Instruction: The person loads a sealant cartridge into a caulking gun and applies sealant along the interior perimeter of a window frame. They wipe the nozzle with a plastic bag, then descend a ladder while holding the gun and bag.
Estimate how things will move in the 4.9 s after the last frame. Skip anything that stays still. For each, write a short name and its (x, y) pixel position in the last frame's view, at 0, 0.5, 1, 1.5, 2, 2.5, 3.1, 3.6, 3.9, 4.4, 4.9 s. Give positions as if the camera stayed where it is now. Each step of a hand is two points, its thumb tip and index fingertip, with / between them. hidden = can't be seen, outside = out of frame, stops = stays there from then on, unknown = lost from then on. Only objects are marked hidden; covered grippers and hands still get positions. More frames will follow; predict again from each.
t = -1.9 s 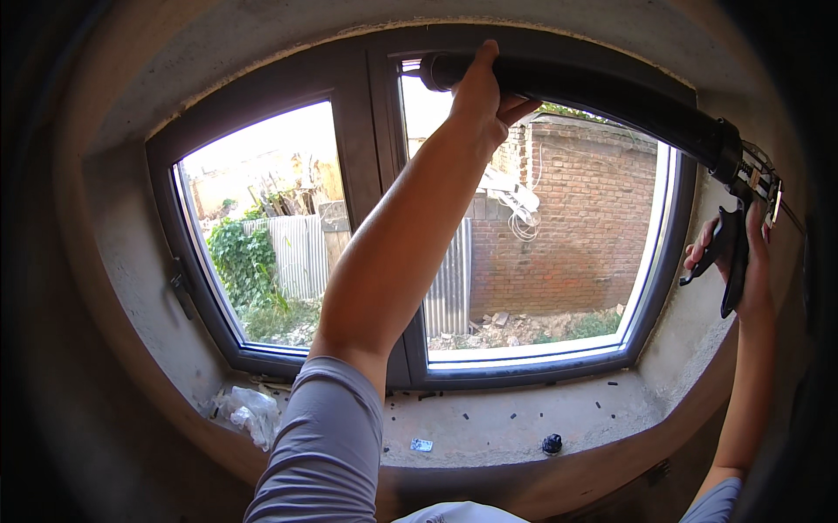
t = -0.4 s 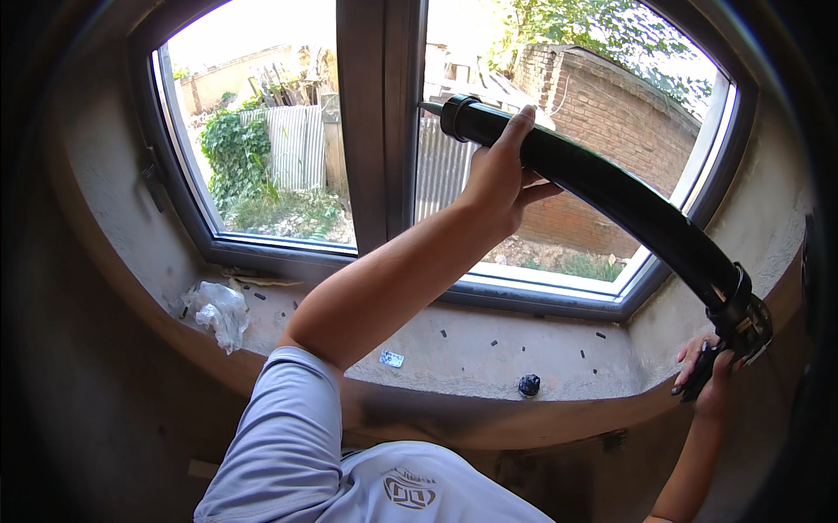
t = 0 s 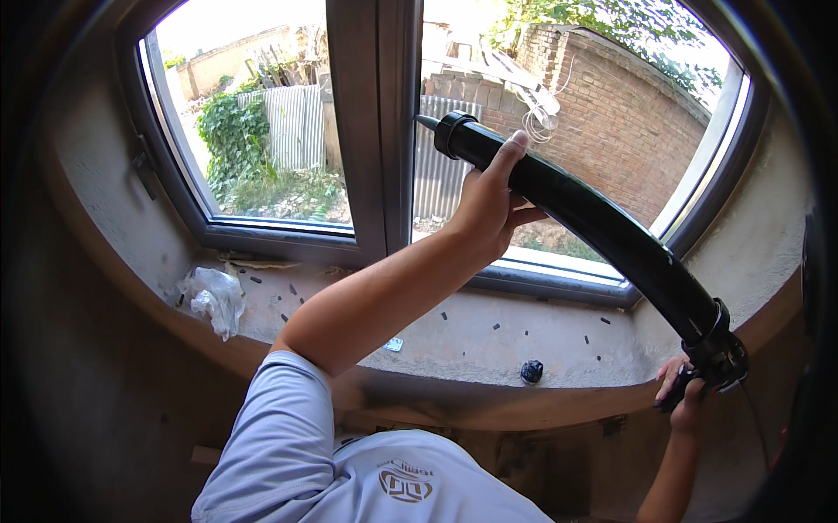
black caulking gun: (615, 238) (587, 268) (565, 295) (542, 324) (535, 339) (533, 344) (545, 323) (535, 283) (536, 267) (547, 268) (591, 272)
left hand: (521, 138)/(523, 164) (512, 181)/(510, 198) (499, 214)/(499, 225) (484, 252)/(488, 257) (478, 275)/(480, 280) (476, 277)/(476, 286) (454, 259)/(476, 268) (441, 243)/(471, 248) (435, 239)/(464, 242) (437, 241)/(469, 244) (480, 246)/(507, 250)
right hand: (701, 386)/(677, 370) (667, 407)/(644, 391) (638, 415)/(612, 393) (599, 424)/(606, 395) (584, 426)/(588, 403) (586, 422)/(592, 397) (626, 441)/(641, 409) (672, 394)/(635, 346) (675, 366)/(649, 316) (731, 340)/(684, 320) (735, 366)/(735, 326)

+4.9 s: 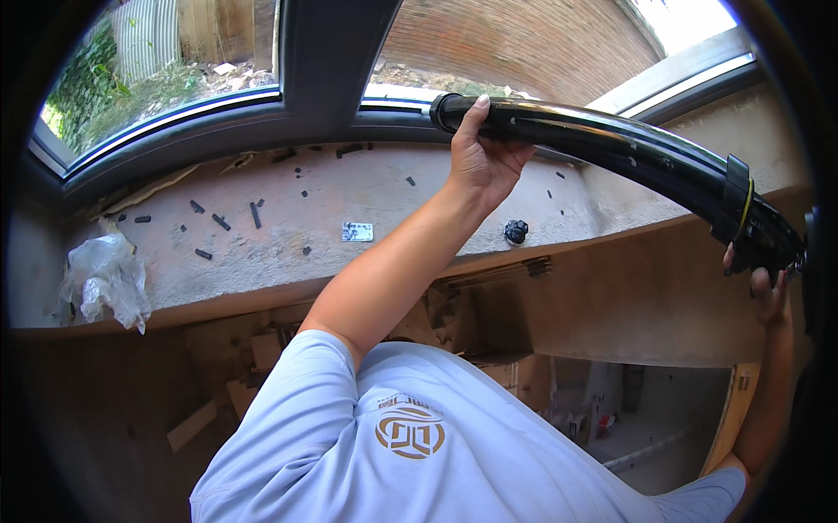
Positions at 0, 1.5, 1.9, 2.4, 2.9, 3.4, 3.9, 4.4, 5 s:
black caulking gun: (642, 154) (677, 192) (671, 201) (627, 233) (606, 244) (636, 274) (662, 164) (722, 108) (703, 123)
left hand: (482, 96)/(509, 104) (589, 136)/(602, 144) (593, 140)/(597, 155) (586, 154)/(582, 170) (596, 168)/(582, 180) (669, 189)/(652, 179) (733, 47)/(706, 42) unknown
right hand: (756, 276)/(736, 235) (734, 261)/(731, 259) (747, 291)/(713, 285) (670, 350)/(639, 336) (608, 355)/(591, 348) (578, 375)/(584, 360) (606, 281)/(618, 257) (686, 293)/(715, 232) (626, 271)/(679, 228)

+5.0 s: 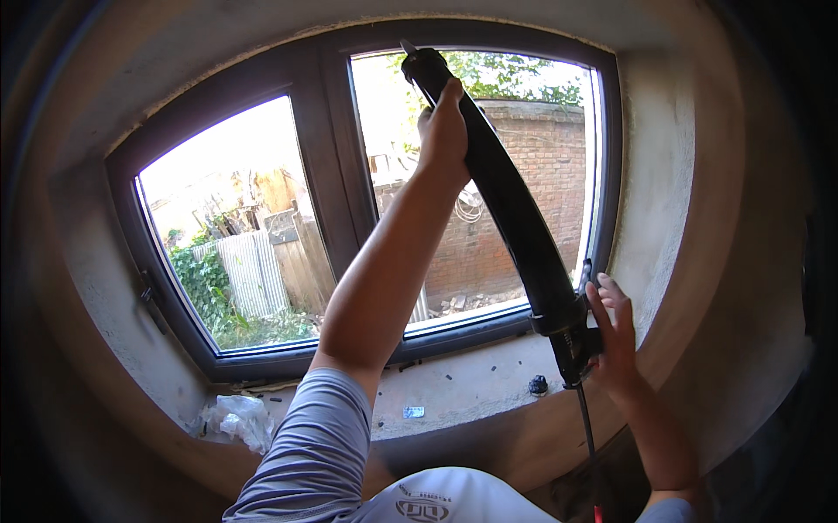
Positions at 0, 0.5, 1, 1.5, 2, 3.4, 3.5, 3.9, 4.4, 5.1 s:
black caulking gun: (517, 220) (477, 191) (473, 182) (468, 181) (464, 190) (574, 190) (581, 190) (608, 191) (628, 194) (641, 190)
left hand: (451, 85)/(463, 101) (400, 82)/(420, 97) (387, 79)/(409, 91) (385, 79)/(406, 90) (399, 80)/(416, 95) (539, 87)/(538, 104) (547, 88)/(544, 105) (577, 94)/(572, 110) (595, 101)/(596, 116) (613, 104)/(604, 116)
right hand: (569, 348)/(591, 285) (558, 293)/(569, 250) (567, 267)/(579, 224) (560, 274)/(580, 230) (538, 293)/(573, 270) (621, 287)/(641, 297) (628, 284)/(646, 295) (647, 281)/(663, 289) (664, 278)/(678, 284) (676, 271)/(689, 277)

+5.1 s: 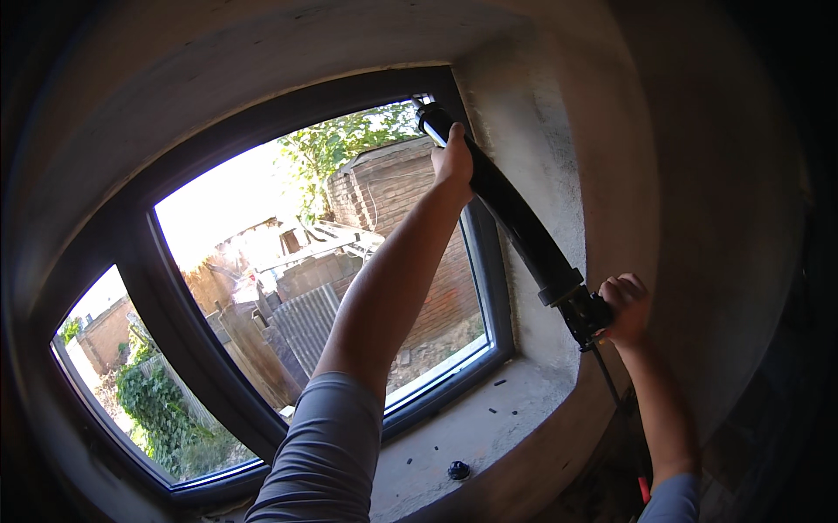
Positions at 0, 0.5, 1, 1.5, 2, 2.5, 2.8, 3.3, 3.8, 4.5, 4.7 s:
black caulking gun: (516, 220) (517, 213) (516, 217) (509, 214) (521, 171) (509, 142) (534, 125) (474, 178) (488, 210) (527, 302) (528, 355)
left hand: (457, 126)/(456, 143) (465, 123)/(469, 143) (466, 120)/(467, 141) (472, 118)/(475, 130) (471, 113)/(451, 131) (453, 92)/(497, 116) (472, 94)/(526, 100) (468, 130)/(458, 160) (482, 164)/(473, 192) (504, 233)/(491, 245) (515, 281)/(500, 280)
right hand: (587, 306)/(609, 301) (580, 312)/(607, 304) (582, 303)/(598, 301) (566, 335)/(580, 276) (546, 319)/(571, 267) (470, 334)/(512, 298) (438, 336)/(494, 314) (401, 354)/(480, 363) (435, 370)/(499, 393) (514, 439)/(557, 434) (509, 470)/(541, 474)

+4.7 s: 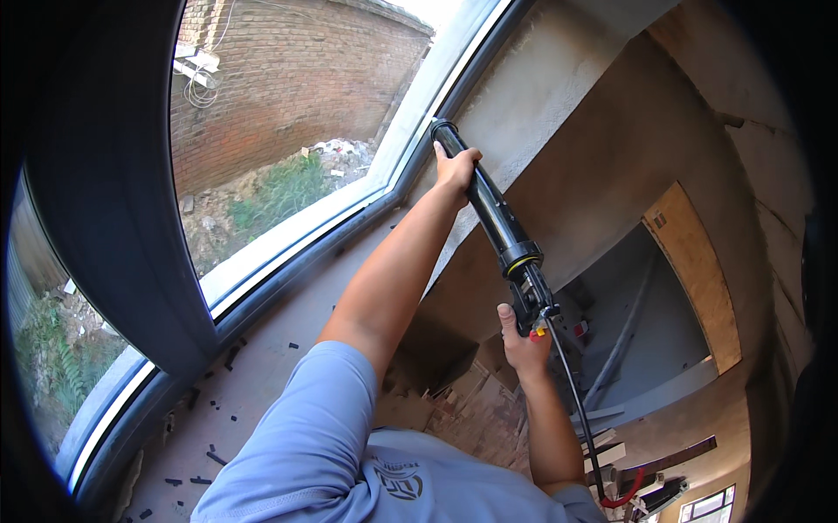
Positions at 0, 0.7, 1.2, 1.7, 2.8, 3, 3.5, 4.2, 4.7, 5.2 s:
black caulking gun: (495, 214) (469, 244) (461, 244) (449, 257) (489, 234) (503, 225) (520, 192) (519, 181) stops
left hand: (481, 153)/(438, 142) (460, 188)/(434, 172) (449, 189)/(423, 174) (440, 204)/(418, 191) (447, 194)/(401, 194) (458, 187)/(414, 196) (444, 167)/(445, 182) (447, 162)/(443, 179) (444, 165)/(431, 187) (433, 165)/(431, 186)
right hand: (504, 303)/(515, 308) (472, 334)/(481, 327) (465, 333)/(478, 321) (461, 337)/(476, 326) (552, 304)/(526, 312) (548, 282)/(537, 271) (584, 230)/(567, 228) (599, 203)/(573, 216) (602, 204)/(579, 220) (608, 204)/(584, 216)

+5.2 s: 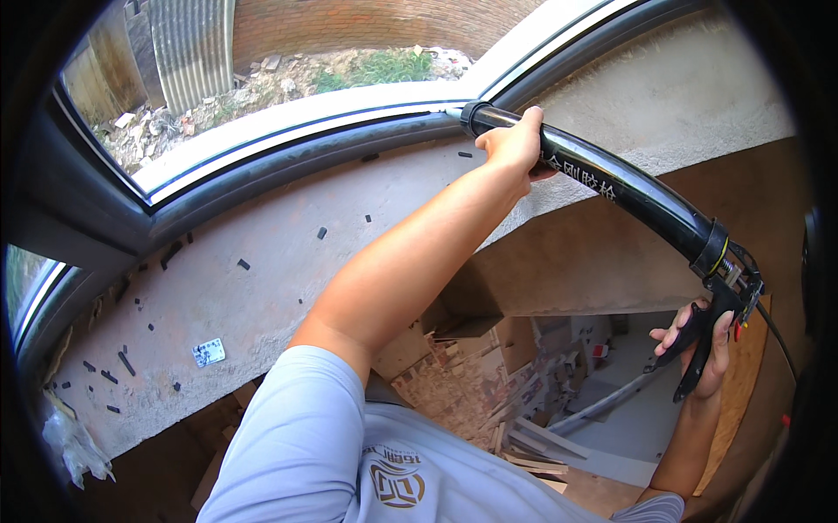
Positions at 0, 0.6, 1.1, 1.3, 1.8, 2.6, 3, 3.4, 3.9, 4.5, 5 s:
black caulking gun: (639, 194) (637, 195) (632, 204) (630, 207) (623, 214) (487, 375) (452, 400) (406, 427) (268, 469) (220, 451) (219, 455)
left hand: (537, 110)/(523, 135) (520, 107)/(490, 134) (505, 107)/(472, 136) (495, 107)/(486, 133) (474, 107)/(476, 134) (314, 326)/(311, 316) (286, 421)/(301, 394) (241, 477)/(273, 431) (184, 474)/(218, 449) (138, 465)/(139, 460) (92, 426)/(66, 431)
right hand: (729, 314)/(694, 303) (739, 328)/(699, 319) (738, 355)/(687, 356) (737, 362)/(688, 357) (734, 379)/(683, 372) (640, 425)/(575, 391) (591, 383)/(535, 389) (509, 413)/(487, 389) (379, 484)/(364, 462) (279, 480)/(290, 465) (276, 488)/(287, 471)

